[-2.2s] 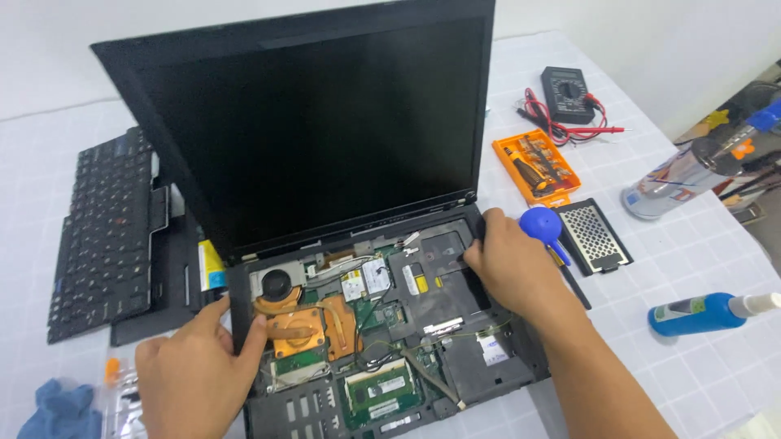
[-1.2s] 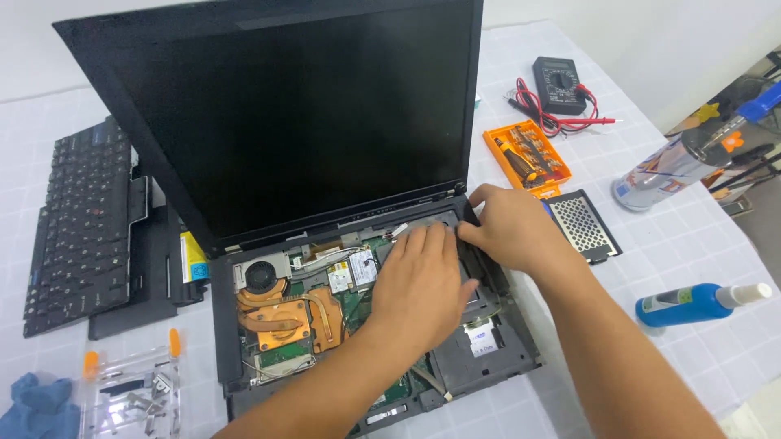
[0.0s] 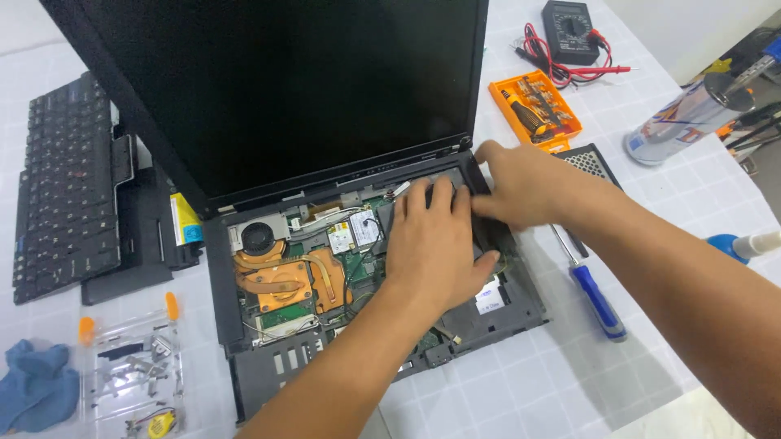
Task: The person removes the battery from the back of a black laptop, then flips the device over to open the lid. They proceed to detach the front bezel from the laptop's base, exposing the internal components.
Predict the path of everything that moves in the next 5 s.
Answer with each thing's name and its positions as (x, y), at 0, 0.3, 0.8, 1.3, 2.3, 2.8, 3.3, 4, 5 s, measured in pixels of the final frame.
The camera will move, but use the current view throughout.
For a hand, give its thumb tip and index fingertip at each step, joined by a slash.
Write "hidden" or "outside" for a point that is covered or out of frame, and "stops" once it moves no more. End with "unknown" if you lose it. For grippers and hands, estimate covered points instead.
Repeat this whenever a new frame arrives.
left hand: (490, 255)/(458, 192) (486, 256)/(460, 193) (485, 259)/(458, 195) (483, 259)/(462, 198) (484, 258)/(455, 197) (483, 258)/(452, 193) (475, 264)/(452, 205) (240, 238)/(197, 232) (219, 235)/(199, 225)
right hand: (465, 202)/(487, 170) (473, 233)/(489, 197) (460, 230)/(486, 206) (472, 234)/(487, 211) (467, 186)/(479, 170) (472, 164)/(473, 147) (499, 206)/(486, 192) (472, 203)/(484, 154) (492, 168)/(480, 125)

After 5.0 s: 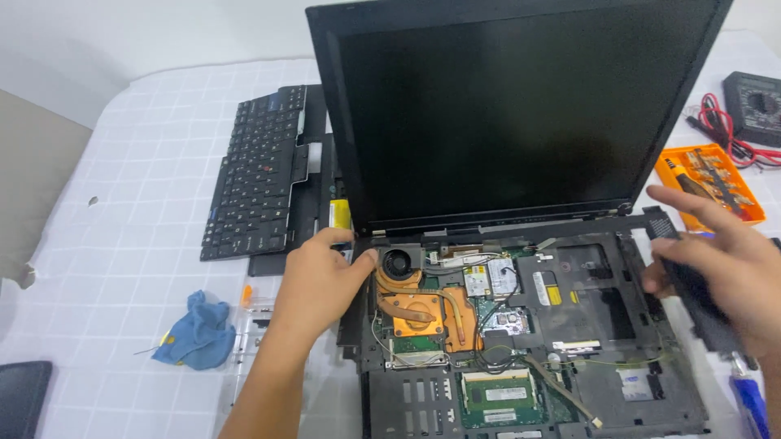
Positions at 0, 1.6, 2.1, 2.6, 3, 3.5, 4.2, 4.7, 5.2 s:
black laptop: (494, 219) (475, 278) (483, 278) (482, 272) (478, 271) (474, 268) (503, 267) (483, 235) (444, 225)
black U-shaped laptop bezel: (503, 235) (473, 251) (478, 251) (471, 244) stops
left hand: (374, 251)/(351, 235) (366, 251)/(358, 240) (368, 250)/(357, 243) (355, 262)/(349, 291) (350, 235)/(348, 251) (366, 230)/(383, 228) (358, 194)/(342, 228) (339, 206)/(324, 245) (320, 232)/(327, 259)
right hand: (656, 245)/(647, 196) (600, 182)/(629, 108) (603, 176)/(631, 111) (526, 208)/(571, 127) (458, 234)/(509, 168) (668, 396)/(726, 352) (728, 408)/(720, 372) (721, 315)/(729, 289) (671, 231)/(669, 209)

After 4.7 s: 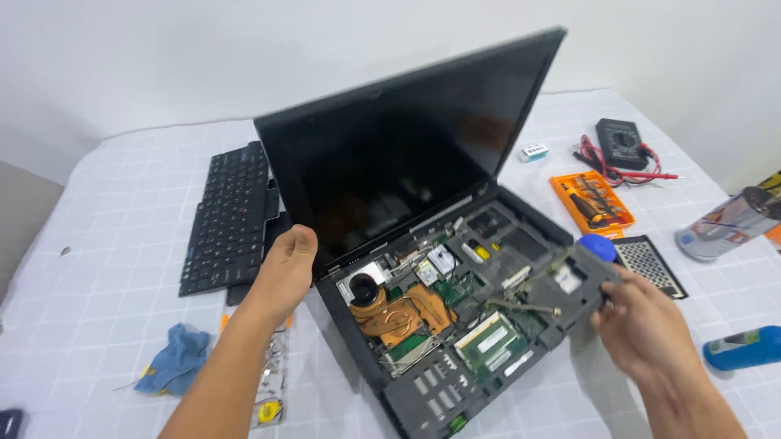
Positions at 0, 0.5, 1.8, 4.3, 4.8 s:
black laptop: (415, 238) (397, 233) (390, 232) (399, 239) (399, 229)
black U-shaped laptop bezel: (417, 234) (417, 234) (363, 227) hidden hidden
left hand: (302, 223)/(292, 259) (289, 244)/(294, 271) (296, 261)/(311, 280) (311, 274)/(335, 265) (321, 270)/(336, 268)
right hand: (600, 288)/(601, 268) (561, 231)/(556, 215) (373, 375)/(381, 338) unknown

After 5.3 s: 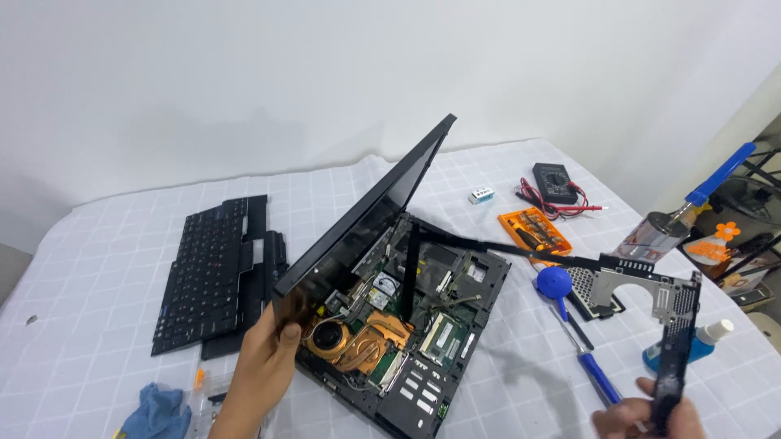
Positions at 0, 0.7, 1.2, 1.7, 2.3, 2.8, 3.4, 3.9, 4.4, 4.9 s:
black U-shaped laptop bezel: (537, 256) (459, 343) (414, 398) (424, 435) outside outside outside outside outside outside
left hand: (295, 319)/(312, 295) (260, 408)/(296, 381) outside/(265, 419) outside outside outside outside outside outside outside
right hand: (645, 380)/(646, 418) (634, 429)/(603, 422) outside/(555, 383) (537, 390)/(544, 405) (535, 422)/(544, 420) outside/(657, 426) (566, 430)/(580, 397) (559, 425)/(564, 383) (574, 412)/(575, 394) (578, 437)/(594, 429)

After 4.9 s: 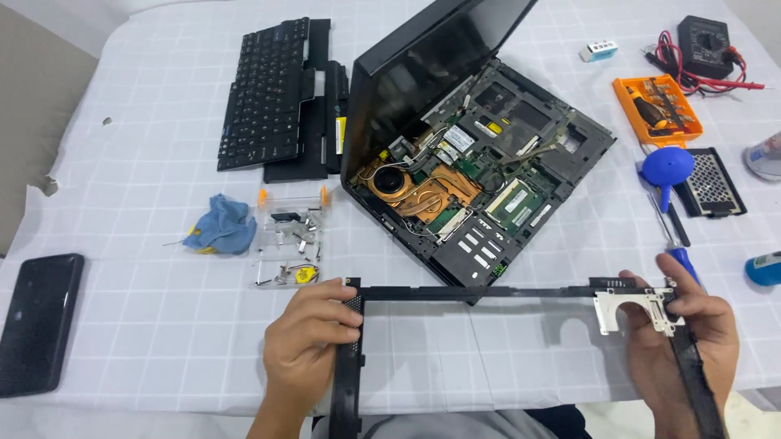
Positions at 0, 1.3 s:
black U-shaped laptop bezel: (506, 293) (519, 319)
left hand: (352, 327)/(355, 337) (345, 288)/(335, 246)
right hand: (649, 314)/(675, 309) (666, 254)/(657, 243)

